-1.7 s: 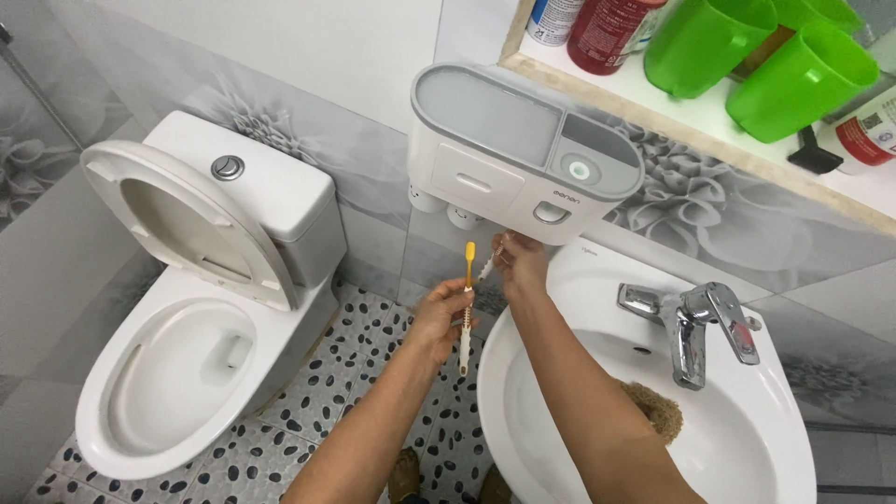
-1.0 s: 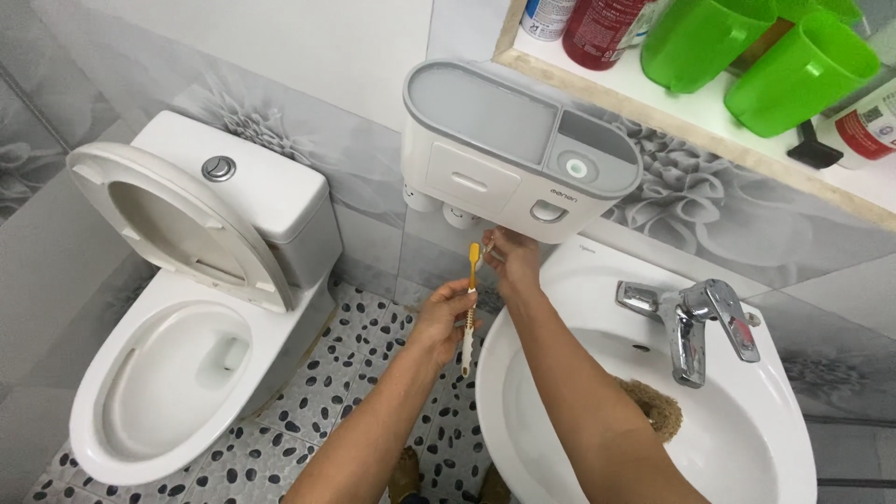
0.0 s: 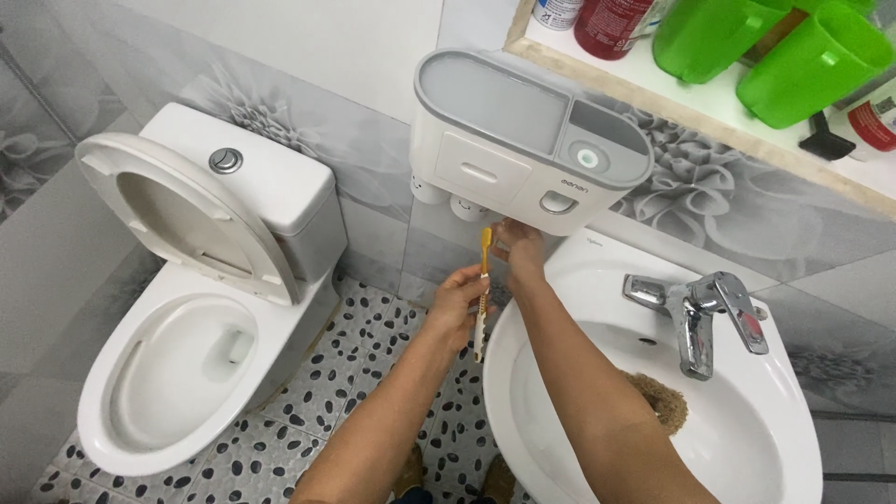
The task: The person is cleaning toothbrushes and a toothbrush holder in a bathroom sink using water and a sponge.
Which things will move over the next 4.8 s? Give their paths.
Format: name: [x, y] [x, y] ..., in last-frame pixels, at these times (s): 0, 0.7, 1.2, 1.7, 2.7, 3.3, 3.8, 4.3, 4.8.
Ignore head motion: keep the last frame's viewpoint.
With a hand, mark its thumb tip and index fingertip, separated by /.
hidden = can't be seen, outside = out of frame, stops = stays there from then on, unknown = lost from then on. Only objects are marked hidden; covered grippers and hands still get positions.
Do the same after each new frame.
yellow and white toothbrush: [483, 294] [483, 295] [476, 284] [495, 265] [522, 243] hidden hidden [510, 241] [514, 241]
left hand: [486, 279]/[488, 271] [487, 279]/[488, 271] [480, 270]/[481, 262] [492, 275]/[494, 265] [526, 245]/[528, 237] [525, 235]/[527, 234] [523, 229]/[521, 224] [506, 252]/[506, 239] [452, 305]/[450, 299]
right hand: [501, 225]/[502, 221] [508, 218]/[512, 212] [510, 220]/[511, 208] [540, 249]/[545, 232] [591, 311]/[588, 300] [592, 315]/[586, 305] [587, 317]/[582, 307] [595, 320]/[588, 312] [527, 382]/[529, 370]

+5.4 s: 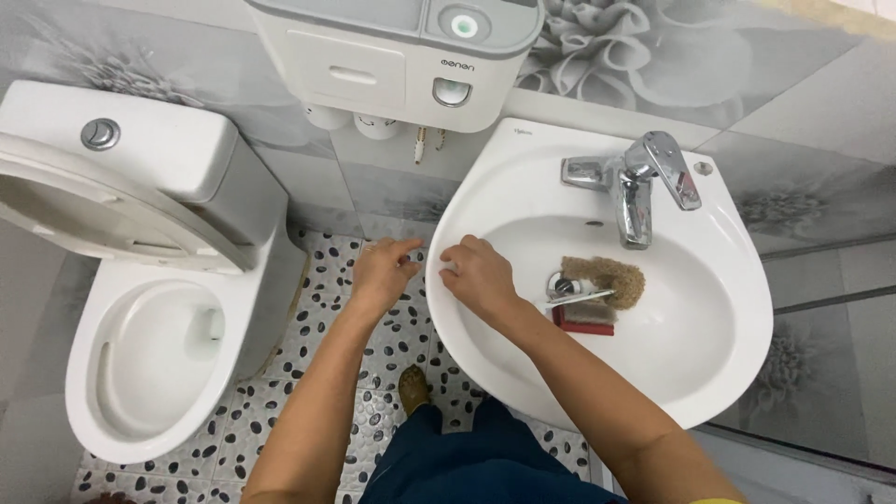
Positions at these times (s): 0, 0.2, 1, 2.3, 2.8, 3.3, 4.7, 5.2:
white toothpaste tube: [574, 300] [574, 300] [574, 300] [577, 268] [559, 267] [572, 272] [581, 258] [571, 241]
brown scrubbing sponge: [608, 279] [608, 279] [608, 279] [652, 278] [717, 269] stops
left hand: [420, 266]/[419, 244] [417, 259]/[412, 256] [297, 455]/[270, 424] [554, 276]/[551, 279] [557, 259]/[556, 261] [557, 257]/[561, 266] [584, 246]/[589, 253] [583, 256]/[572, 261]
right hand: [444, 272]/[446, 263] [449, 265]/[452, 255] [506, 269]/[506, 256] [650, 282]/[648, 261] [596, 291]/[589, 260] [584, 293]/[581, 272] [612, 227]/[600, 229] [629, 202]/[601, 199]

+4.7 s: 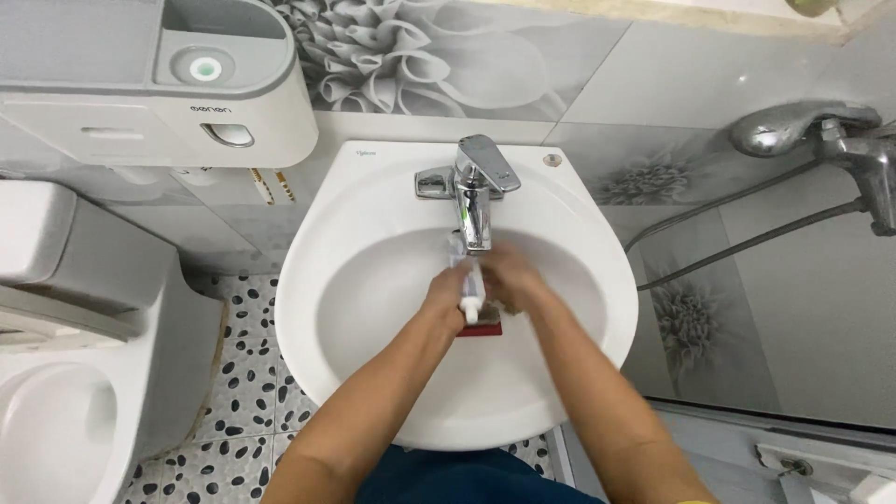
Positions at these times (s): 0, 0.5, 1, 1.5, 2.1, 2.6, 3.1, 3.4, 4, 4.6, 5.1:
white toothpaste tube: [466, 277] [448, 264] [482, 266] [468, 266] [448, 274] [444, 267] [482, 279] [493, 298] [467, 277] [407, 284] [409, 285]
chrome faucet lever: [489, 162] [489, 162] [489, 162] [489, 162] [489, 162] [489, 162] [489, 162] [489, 162] [489, 162] [497, 168] [499, 188]
left hand: [467, 265]/[476, 270] [460, 277]/[456, 283] [457, 272]/[450, 261] [453, 278]/[442, 270] [417, 273]/[415, 269] [424, 267]/[412, 252] [465, 252]/[469, 255] [467, 253]/[469, 258] [454, 254]/[456, 244] [411, 276]/[417, 264] [414, 273]/[423, 266]
right hand: [484, 244]/[476, 246] [497, 216]/[472, 217] [474, 262]/[469, 259] [468, 256]/[456, 250] [491, 250]/[481, 245] [488, 261]/[481, 251] [489, 275]/[491, 265] [474, 278]/[476, 266] [472, 299]/[463, 294] [523, 228]/[528, 167] [523, 273]/[531, 233]

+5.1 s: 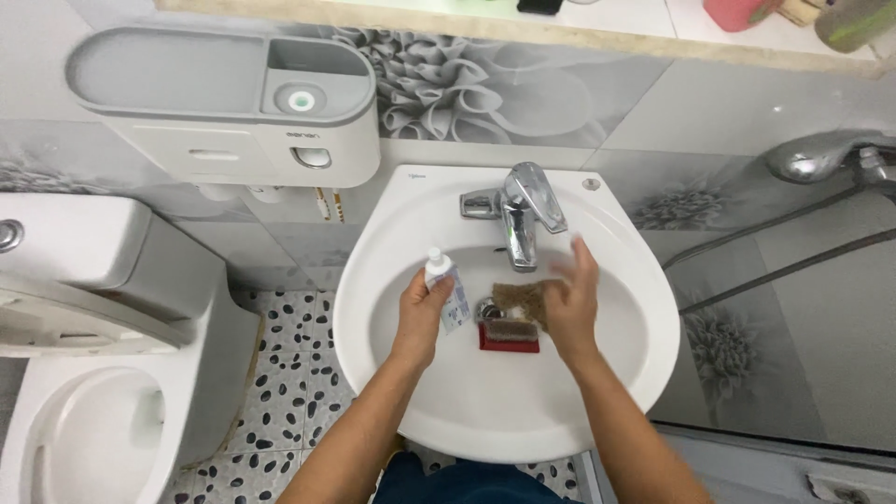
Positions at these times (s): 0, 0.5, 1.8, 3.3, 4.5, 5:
white toothpaste tube: [447, 290] [475, 275] [432, 299] hidden [418, 277] [421, 274]
left hand: [450, 280]/[457, 273] [483, 282]/[475, 265] [427, 300]/[430, 293] [422, 290]/[429, 280] [416, 283]/[425, 275] [424, 278]/[432, 273]
right hand: [553, 284]/[562, 245] [481, 289]/[473, 288] [265, 183]/[277, 91] [177, 59]/[169, 23] [171, 15]/[170, 21] [122, 13]/[124, 24]

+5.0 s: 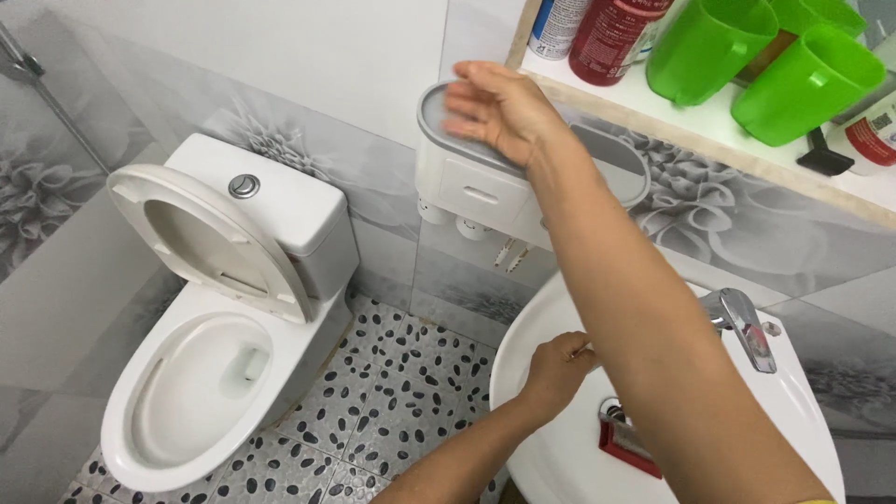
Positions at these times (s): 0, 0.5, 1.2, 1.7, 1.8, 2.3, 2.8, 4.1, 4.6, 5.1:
white toothpaste tube: [592, 348] [594, 345] hidden hidden hidden hidden hidden hidden [571, 306] hidden
left hand: [599, 355]/[601, 350] [591, 354]/[592, 343] [596, 347]/[599, 340] [595, 333]/[599, 335] [593, 332]/[592, 339] [592, 329]/[591, 341] [584, 312]/[584, 327] [575, 309]/[581, 319] [571, 308]/[577, 306] [566, 309]/[570, 311]
right hand: [470, 67]/[454, 72] [492, 118]/[499, 122] [449, 81]/[441, 55] [488, 113]/[480, 99] [462, 97]/[454, 79] [451, 84]/[442, 78] [460, 77]/[447, 72] [467, 78]/[458, 73] [500, 115]/[503, 121] [452, 88]/[447, 76]

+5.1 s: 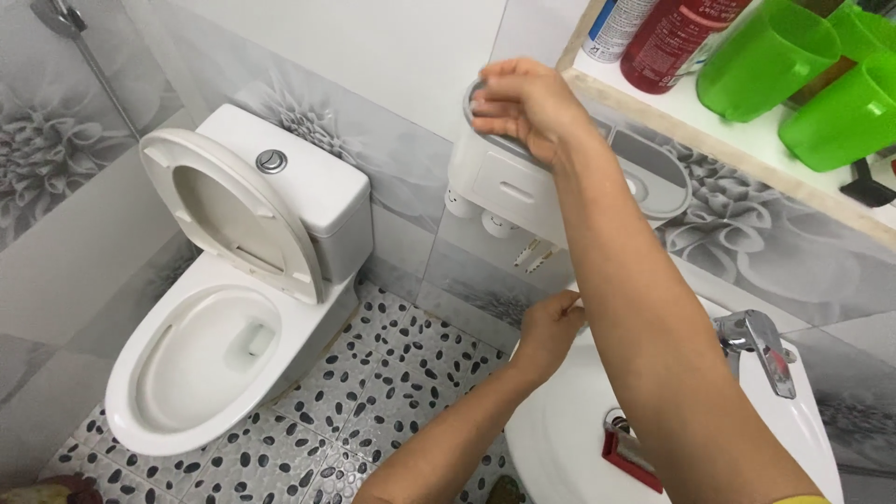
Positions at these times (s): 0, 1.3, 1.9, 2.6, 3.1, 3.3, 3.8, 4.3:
right hand: [494, 80]/[490, 68] [542, 110]/[539, 91] [501, 83]/[492, 67] [497, 99]/[491, 80] [487, 84]/[483, 66] [496, 90]/[485, 80] [555, 132]/[545, 127] [497, 79]/[498, 53]

